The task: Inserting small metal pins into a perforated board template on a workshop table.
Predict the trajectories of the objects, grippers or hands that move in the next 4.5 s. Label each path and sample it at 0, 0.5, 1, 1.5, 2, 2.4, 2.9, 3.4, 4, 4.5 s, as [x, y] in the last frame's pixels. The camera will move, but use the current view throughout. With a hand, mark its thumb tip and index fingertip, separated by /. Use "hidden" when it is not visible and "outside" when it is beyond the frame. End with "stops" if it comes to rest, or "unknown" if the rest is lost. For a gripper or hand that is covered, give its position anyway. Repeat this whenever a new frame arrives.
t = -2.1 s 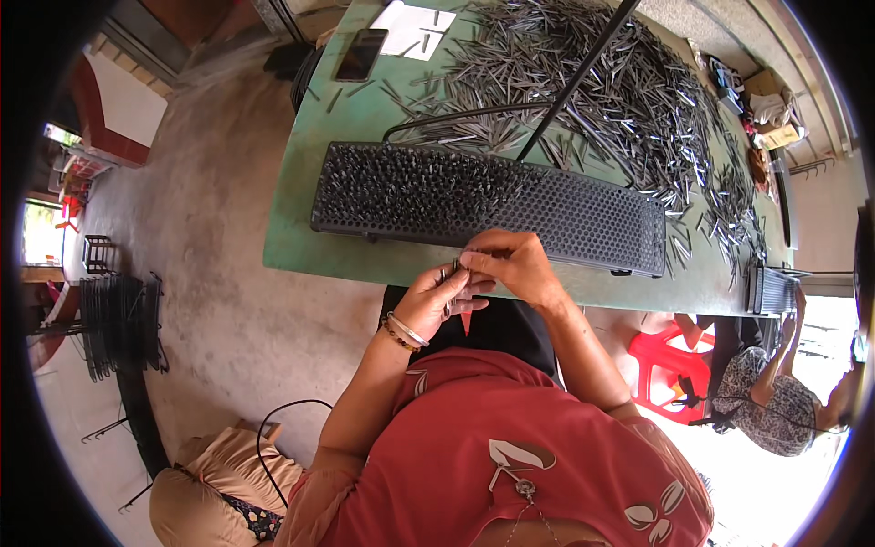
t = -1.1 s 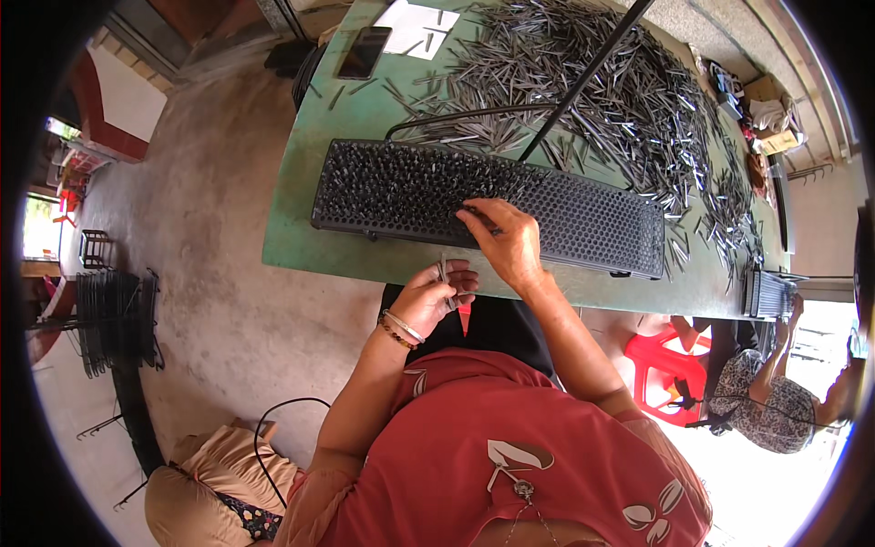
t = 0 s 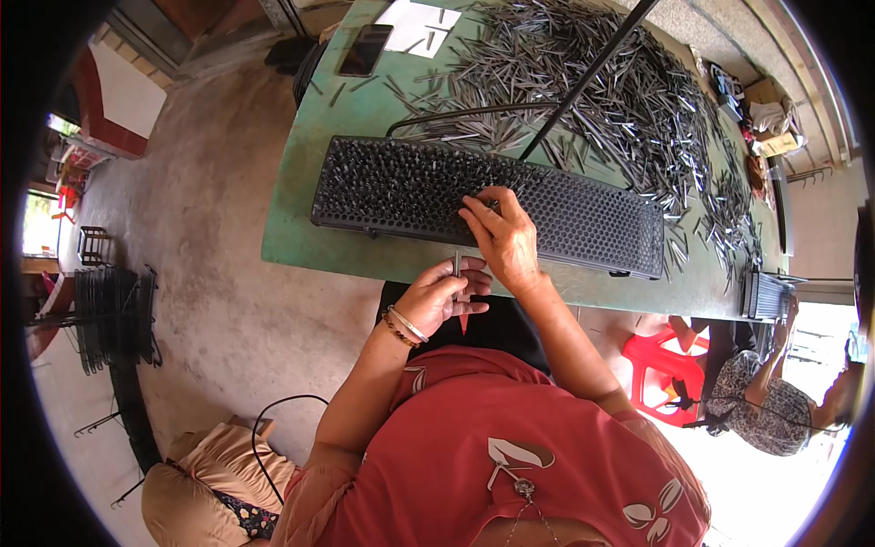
small bunch of metal pins: [457, 275] [461, 268] [482, 218] [483, 217] [477, 227] hidden hidden hidden hidden hidden
left hand: [464, 279]/[482, 266] [460, 281]/[479, 273] [442, 282]/[453, 265] [427, 283]/[438, 271] [392, 261]/[395, 251] [391, 254]/[391, 248] [374, 250]/[376, 243] [454, 77]/[425, 67] [479, 111]/[452, 83] [438, 141]/[461, 81]
right hand: [469, 216]/[472, 200] [456, 266]/[455, 257] [469, 217]/[471, 202] [472, 218]/[474, 203] [465, 226]/[467, 210] [462, 224]/[462, 212] [546, 218]/[548, 208] [587, 238]/[591, 232] [579, 239]/[586, 234] [579, 240]/[587, 234]

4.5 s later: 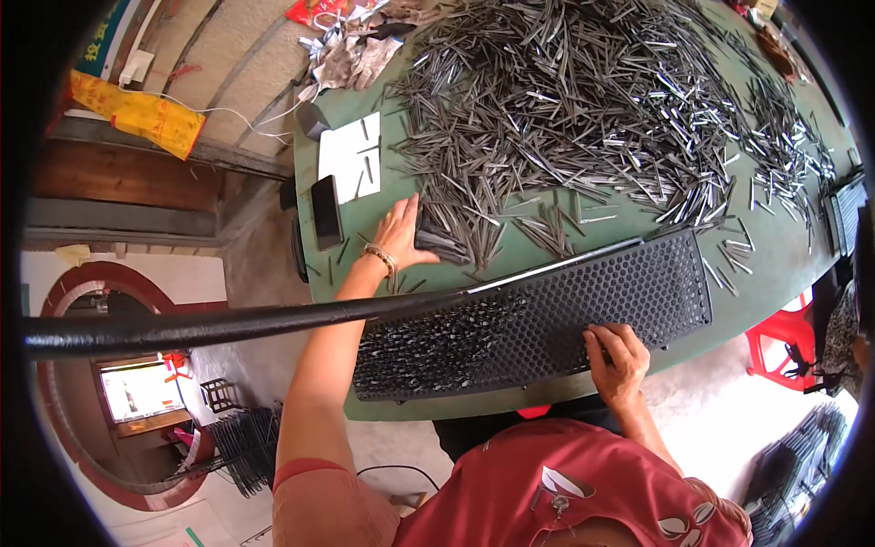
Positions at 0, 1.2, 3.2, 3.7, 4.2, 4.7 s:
large bundle of metal pins: [439, 241] [442, 213] [412, 163] [356, 170] [450, 404] [517, 420]
left hand: [433, 267]/[417, 195] [437, 226]/[454, 195] [433, 158]/[433, 163] [359, 150]/[363, 159] [473, 413]/[476, 395] [536, 435]/[546, 405]

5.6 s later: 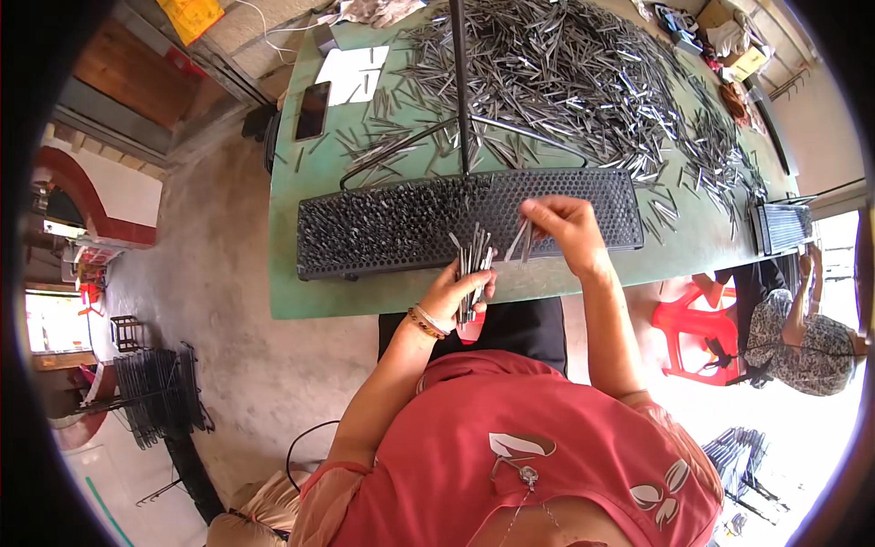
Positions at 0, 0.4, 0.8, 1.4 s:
large bundle of metal pins: [473, 271] [481, 274] [487, 279] [494, 284]
a few thin metal pins: [521, 239] [500, 261] [539, 215] hidden
left hand: [487, 276]/[494, 257] [495, 273]/[498, 266] [497, 273]/[501, 271] [508, 288]/[514, 278]
right hand: [528, 206]/[521, 213] [499, 240]/[498, 242] [536, 196]/[530, 198] [502, 173]/[501, 164]

